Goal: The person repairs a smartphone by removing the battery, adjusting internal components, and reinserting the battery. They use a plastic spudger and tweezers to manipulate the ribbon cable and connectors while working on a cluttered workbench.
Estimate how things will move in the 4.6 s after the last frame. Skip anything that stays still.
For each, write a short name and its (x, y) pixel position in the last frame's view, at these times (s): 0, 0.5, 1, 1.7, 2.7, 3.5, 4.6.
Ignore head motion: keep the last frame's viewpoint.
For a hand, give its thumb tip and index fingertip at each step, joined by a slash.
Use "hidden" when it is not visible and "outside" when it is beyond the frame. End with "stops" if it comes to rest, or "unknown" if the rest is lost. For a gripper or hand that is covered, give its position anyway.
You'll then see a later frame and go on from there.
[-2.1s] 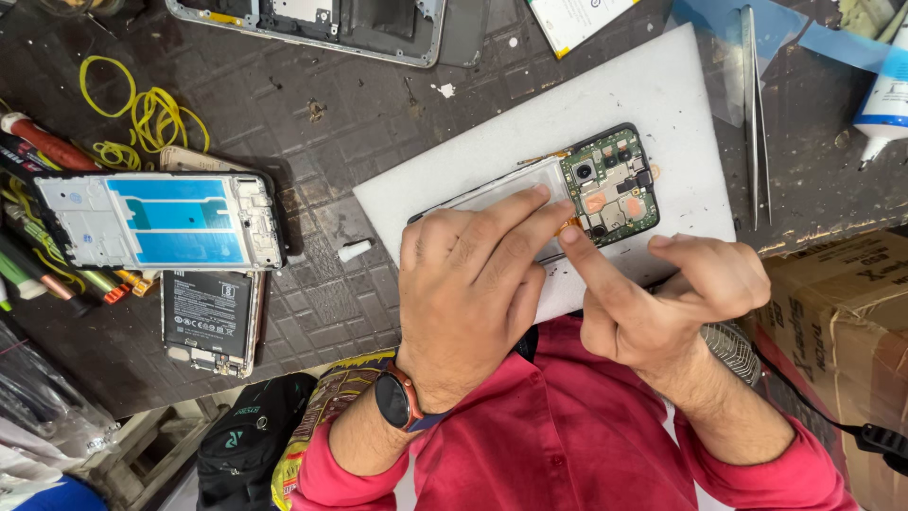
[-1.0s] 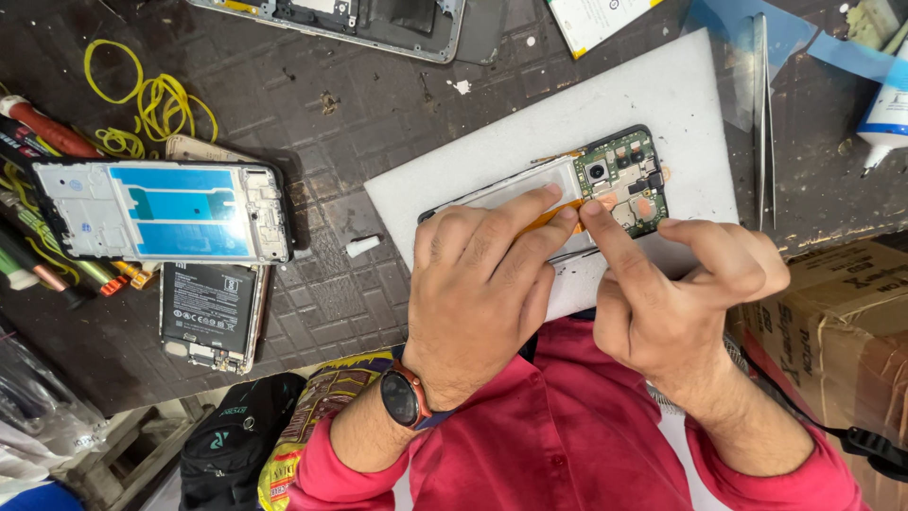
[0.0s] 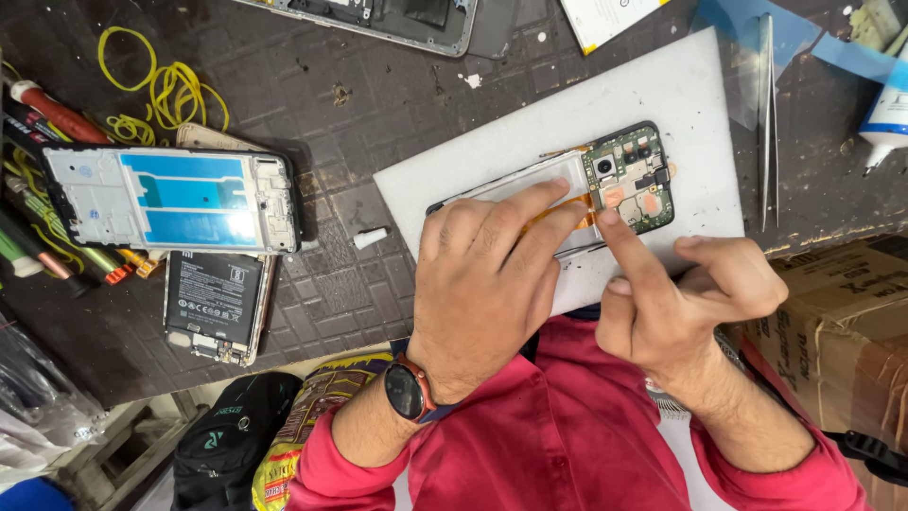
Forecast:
left hand: (543, 253)/(575, 204) (546, 242)/(595, 193) (549, 232)/(599, 188) (545, 256)/(569, 196) (552, 236)/(594, 188) (552, 240)/(587, 192) (564, 251)/(593, 187)
right hand: (625, 277)/(615, 225) (654, 277)/(651, 231) (644, 264)/(640, 219) (627, 270)/(598, 218) (637, 264)/(619, 229) (644, 244)/(655, 205) (639, 243)/(620, 208)

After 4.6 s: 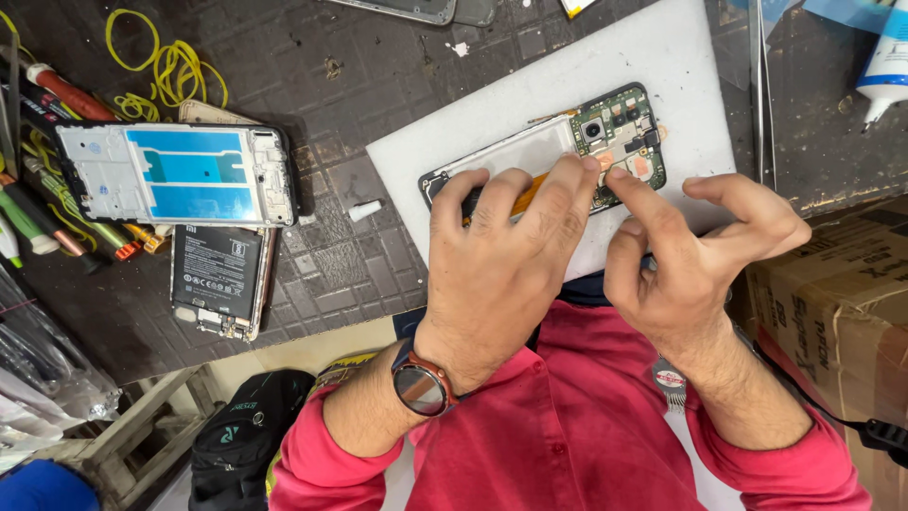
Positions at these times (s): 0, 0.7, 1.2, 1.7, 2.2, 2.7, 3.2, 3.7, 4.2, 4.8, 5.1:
opened smartphone with green circuit board: (546, 159) (555, 164) (558, 165) (559, 167) (561, 165) (565, 160) (559, 164) (553, 165) (554, 164) (551, 177) (551, 177)
left hand: (561, 221)/(588, 155) (555, 208)/(585, 157) (552, 208)/(574, 155) (551, 211)/(573, 154) (549, 211)/(573, 154) (550, 213)/(577, 145) (545, 213)/(584, 157) (552, 209)/(587, 153) (548, 209)/(594, 161) (515, 224)/(556, 188) (476, 249)/(510, 254)
right hand: (640, 219)/(620, 183) (638, 226)/(602, 189) (624, 227)/(596, 181) (640, 221)/(593, 182) (619, 230)/(599, 177) (622, 224)/(601, 169) (621, 235)/(595, 185) (629, 246)/(609, 193) (648, 247)/(674, 215) (683, 190)/(732, 145) (616, 15)/outside

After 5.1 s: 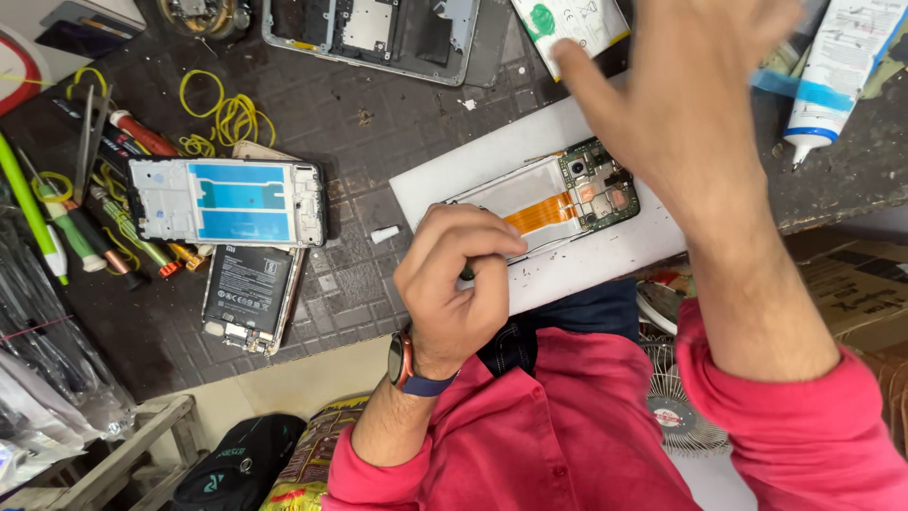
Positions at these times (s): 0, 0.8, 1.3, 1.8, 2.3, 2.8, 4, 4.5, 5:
white battery with green sticker: (570, 26) (644, 42) (613, 176) (532, 207) (516, 205) (516, 198) (530, 186) (533, 189) (529, 183)
left hand: (479, 241)/(507, 239) (511, 242)/(485, 211) (484, 228)/(477, 220) (466, 235)/(450, 229) (467, 240)/(444, 231) (489, 234)/(467, 204) (556, 229)/(556, 183) stops
right hand: (583, 70)/(618, 2) (700, 32)/(704, 45) (641, 183)/(692, 127) (546, 223)/(590, 163) (526, 221)/(570, 169) (526, 227)/(560, 177) (592, 245)/(622, 196) (604, 229)/(590, 192) (613, 216)/(576, 187)

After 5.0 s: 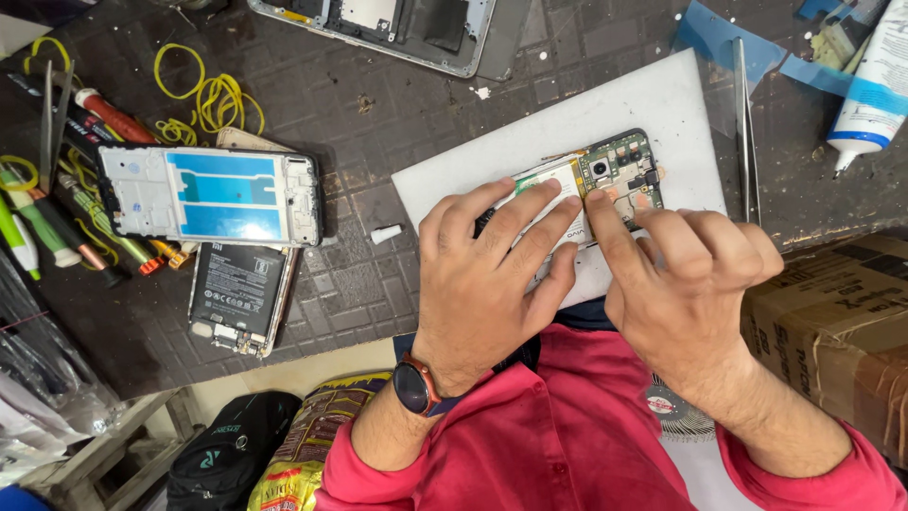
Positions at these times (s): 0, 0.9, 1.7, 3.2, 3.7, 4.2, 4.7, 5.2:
opened smartphone with green circuit board: (558, 197) (559, 196) (561, 205) (678, 263) (655, 313) (655, 328) (660, 323) (654, 272)
white battery with green sticker: (543, 203) (544, 202) (548, 214) hidden (529, 301) (533, 296) (537, 292) (541, 287)
left hand: (567, 247)/(571, 200) (568, 249)/(571, 199) (576, 255)/(556, 189) (659, 280)/(610, 236) (605, 312)/(613, 272) (615, 335)/(611, 295) (621, 320)/(615, 285) (604, 281)/(604, 235)
right hand: (633, 233)/(593, 202) (648, 236)/(597, 205) (640, 245)/(635, 199) (659, 261)/(696, 237) (618, 311)/(671, 270) (623, 343)/(667, 288) (619, 330)/(666, 279) (643, 268)/(667, 229)

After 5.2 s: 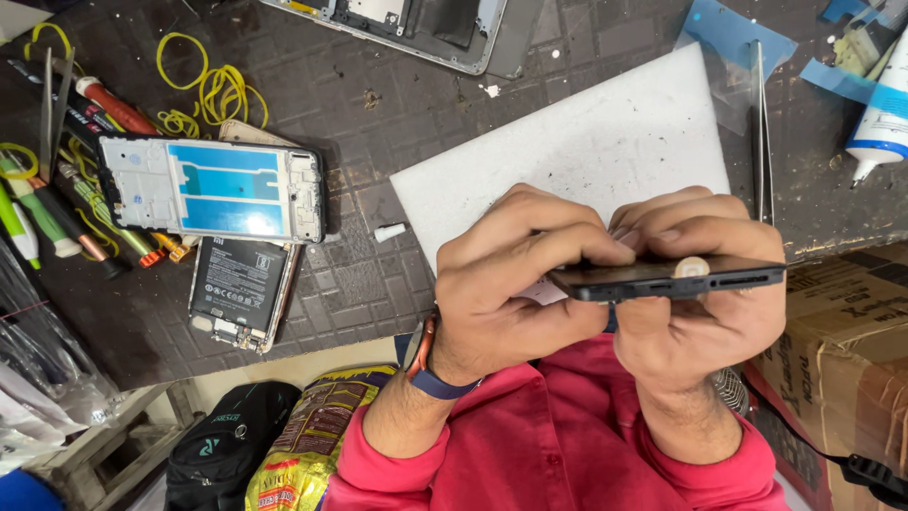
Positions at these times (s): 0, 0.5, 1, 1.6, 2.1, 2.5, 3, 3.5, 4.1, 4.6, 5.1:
opened smartphone with green circuit board: (664, 278) (661, 254) (659, 279) (659, 304) (664, 293) (657, 294) (662, 281) (655, 317) (654, 333) (648, 327) (651, 320)
white battery with green sticker: (546, 291) (536, 283) (537, 300) (540, 303) (543, 305) (538, 307) (539, 302) hidden hidden hidden (522, 318)
left hand: (611, 285)/(613, 240) (610, 267)/(609, 221) (603, 286)/(620, 238) (632, 310)/(627, 265) (613, 299)/(616, 253) (609, 292)/(619, 255) (605, 287)/(619, 240) (626, 326)/(627, 275) (620, 320)/(629, 293) (618, 318)/(623, 293) (610, 325)/(607, 282)
right hand: (654, 275)/(677, 234) (641, 268)/(677, 227) (641, 286)/(676, 234) (641, 305)/(675, 256) (636, 292)/(676, 241) (635, 285)/(672, 243) (642, 271)/(679, 228) (640, 328)/(683, 258) (632, 326)/(679, 274) (628, 320)/(671, 273) (647, 311)/(669, 267)

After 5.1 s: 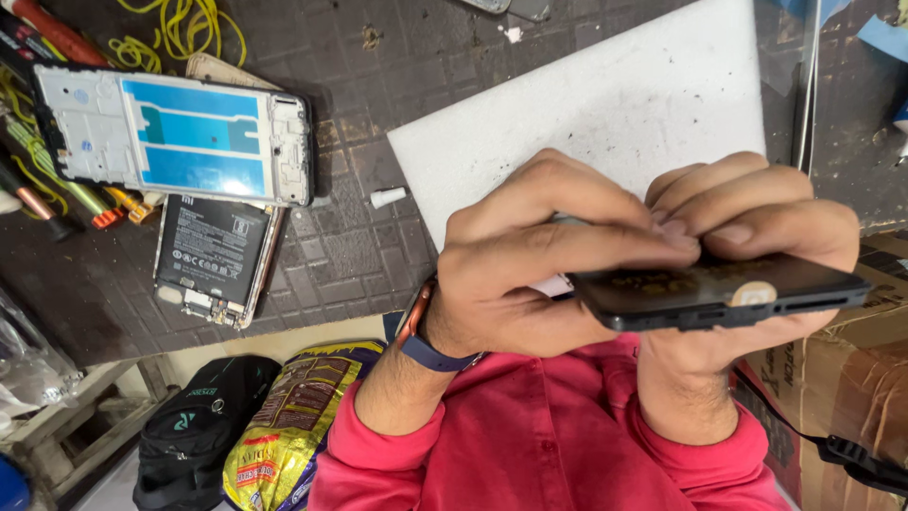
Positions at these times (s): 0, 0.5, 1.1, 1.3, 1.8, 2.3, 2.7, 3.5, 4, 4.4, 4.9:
opened smartphone with green circuit board: (712, 291) (730, 278) (717, 241) (718, 245) (716, 237) (707, 235) (712, 217) (695, 185) (693, 176) (551, 113) (561, 135)
white battery with green sticker: (553, 285) (557, 291) hidden hidden hidden hidden hidden (601, 225) (608, 220) (582, 207) (618, 211)
left hand: (659, 296)/(670, 245) (635, 281)/(667, 239) (630, 253)/(657, 213) (637, 253)/(665, 213) (644, 246)/(662, 202) (630, 244)/(662, 200) (645, 239)/(664, 184) (645, 231)/(640, 174) (645, 216)/(623, 169) (548, 138)/(527, 113) (543, 130)/(516, 82)
right hand: (711, 281)/(729, 231) (685, 273)/(733, 223) (665, 259)/(716, 210) (667, 262)/(720, 211) (666, 250)/(721, 199) (703, 243)/(720, 192) (698, 225)/(720, 189) (697, 208)/(715, 173) (711, 210)/(723, 154) (535, 242)/(682, 144) (576, 233)/(685, 148)

